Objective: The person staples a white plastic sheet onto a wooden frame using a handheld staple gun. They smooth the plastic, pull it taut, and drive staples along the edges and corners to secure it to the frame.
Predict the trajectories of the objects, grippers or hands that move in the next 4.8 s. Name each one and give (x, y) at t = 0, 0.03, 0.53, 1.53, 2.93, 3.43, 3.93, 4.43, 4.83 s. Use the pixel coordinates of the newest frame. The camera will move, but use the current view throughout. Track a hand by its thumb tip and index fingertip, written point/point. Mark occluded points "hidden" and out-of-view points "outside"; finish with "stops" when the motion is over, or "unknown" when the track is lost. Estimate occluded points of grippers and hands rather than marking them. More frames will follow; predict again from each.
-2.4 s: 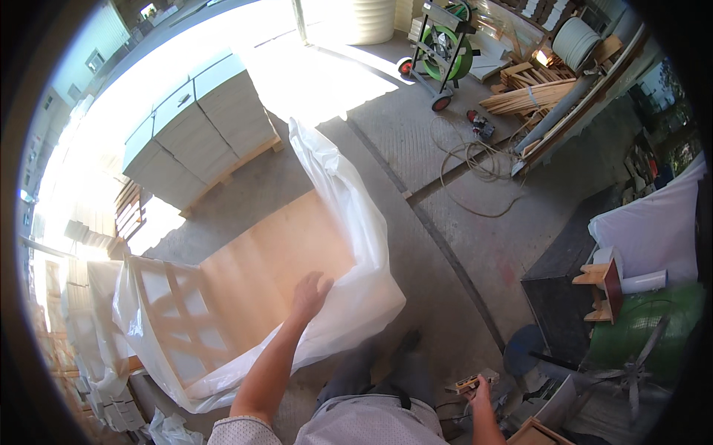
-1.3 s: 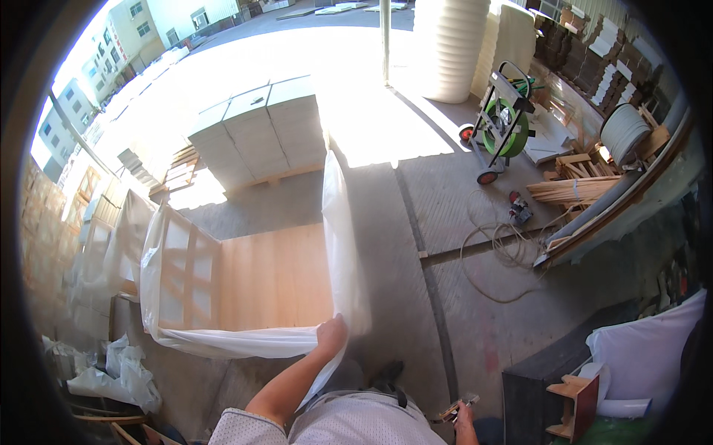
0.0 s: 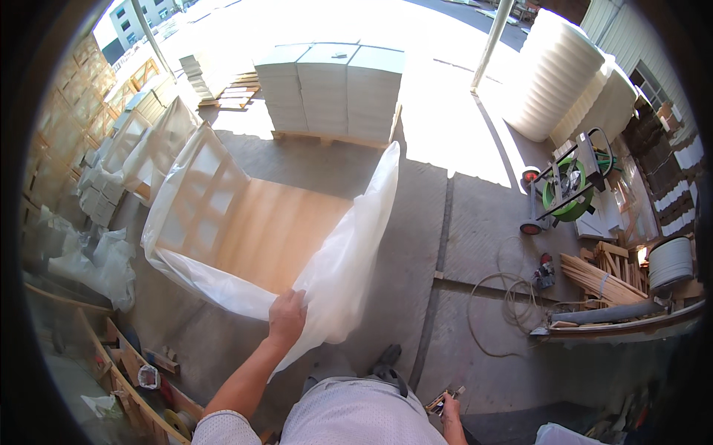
white plastic sheet: (317, 284) (321, 285) (331, 307) (318, 320) (350, 250) (338, 262) (338, 251) (345, 252) (332, 252)
metal staple gun: (444, 400) (448, 400) (451, 396) (440, 392) (395, 432) (400, 425) (411, 414) (416, 412) (419, 407)
left hand: (308, 307)/(305, 299) (311, 312)/(310, 305) (353, 358)/(350, 355) (313, 360)/(307, 353) (447, 204)/(445, 204) (405, 235)/(396, 225) (368, 308)/(365, 308) (363, 298)/(362, 280) (341, 274)/(336, 274)
right hand: (443, 393)/(439, 397) (447, 390)/(443, 394) (450, 389)/(447, 394) (436, 388)/(434, 393) (391, 427)/(384, 432) (397, 419)/(392, 422) (407, 410)/(403, 416) (415, 409)/(410, 411) (417, 404)/(413, 407)

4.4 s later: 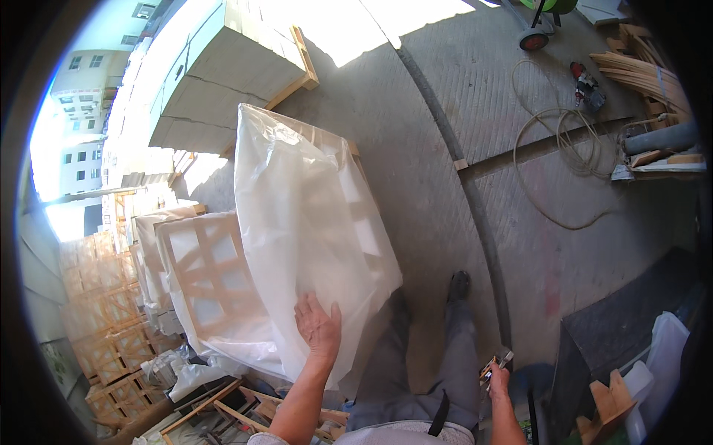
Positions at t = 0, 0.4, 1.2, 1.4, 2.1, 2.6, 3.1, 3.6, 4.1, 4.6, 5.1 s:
white plastic sheet: (301, 250) (299, 250) (303, 253) (306, 251) (332, 297) (358, 298) (365, 293) (382, 278) (345, 271) stops
metal staple gun: (496, 366) (497, 359) (495, 362) (497, 362) (516, 342) (526, 319) (530, 316) (536, 320) (499, 339) (386, 353) hidden
left hand: (332, 305)/(313, 291) (296, 291)/(291, 296) (367, 292)/(359, 292) (381, 268)/(374, 264) (309, 377)/(326, 374) (321, 366)/(323, 360) (346, 368)/(351, 356) (373, 336)/(383, 336) (368, 359)/(372, 358) (255, 372)/(263, 370) (205, 341)/(209, 338)
right hand: (493, 363)/(489, 365) (494, 356)/(491, 360) (492, 358)/(489, 363) (493, 359)/(490, 362) (514, 336)/(511, 342) (524, 310)/(525, 316) (525, 311)/(528, 315) (532, 311)/(534, 313) (486, 343)/(489, 350) (380, 356)/(392, 355) (318, 351)/(330, 351)

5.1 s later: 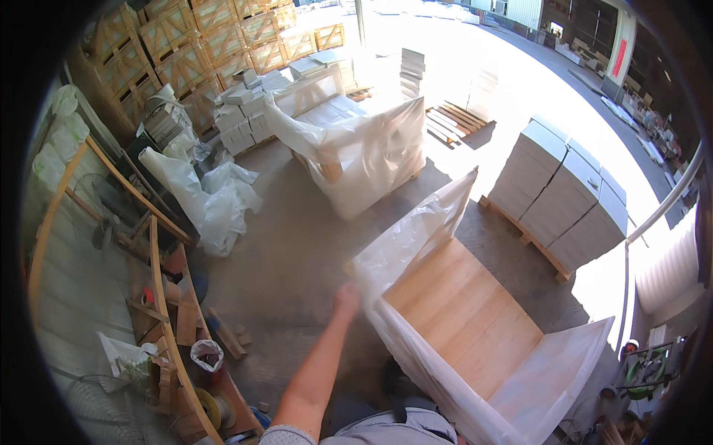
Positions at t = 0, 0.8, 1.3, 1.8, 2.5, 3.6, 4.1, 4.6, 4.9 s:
white plastic sheet: (418, 350) (376, 277) (384, 289) (391, 246) (395, 241) (385, 250) (395, 237) (437, 228) (432, 246)
metal staple gun: hidden hidden hidden (352, 399) (292, 357) (292, 357) (352, 292) (426, 205) (433, 183)
left hand: (357, 285)/(353, 283) (340, 282)/(343, 284) (347, 292)/(348, 296) (389, 237)/(386, 240) (396, 223)/(396, 231) (410, 214)/(406, 219) (407, 224)/(409, 240) (413, 237)/(415, 244) (418, 248)/(416, 253)
right hand: (447, 430)/(451, 436) (342, 420)/(342, 429) (332, 406)/(329, 415) (347, 394)/(340, 399) (300, 348)/(296, 355) (286, 346)/(279, 347) (318, 321)/(312, 330) (419, 200)/(422, 211) (428, 178)/(434, 189)

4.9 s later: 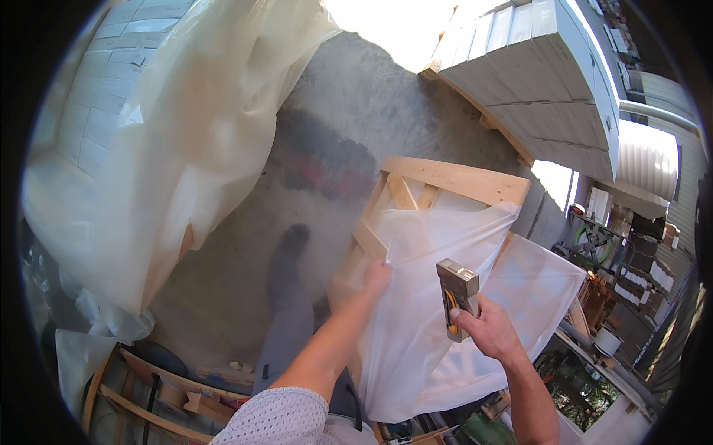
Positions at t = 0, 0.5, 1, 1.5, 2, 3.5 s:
white plastic sheet: (435, 311) (434, 313) (428, 321) (428, 321) (428, 321) (443, 325)
metal staple gun: (458, 296) (403, 237) (404, 233) (322, 366) (352, 425) (395, 410)
left hand: (390, 265)/(387, 268) (401, 267)/(398, 270) (349, 274)/(349, 278) (274, 284)/(275, 289) (334, 340)/(330, 341) (423, 369)/(430, 364)
right hand: (456, 313)/(459, 305) (416, 249)/(418, 248) (408, 244)/(418, 245) (326, 385)/(336, 375) (349, 436)/(346, 426) (395, 414)/(392, 408)

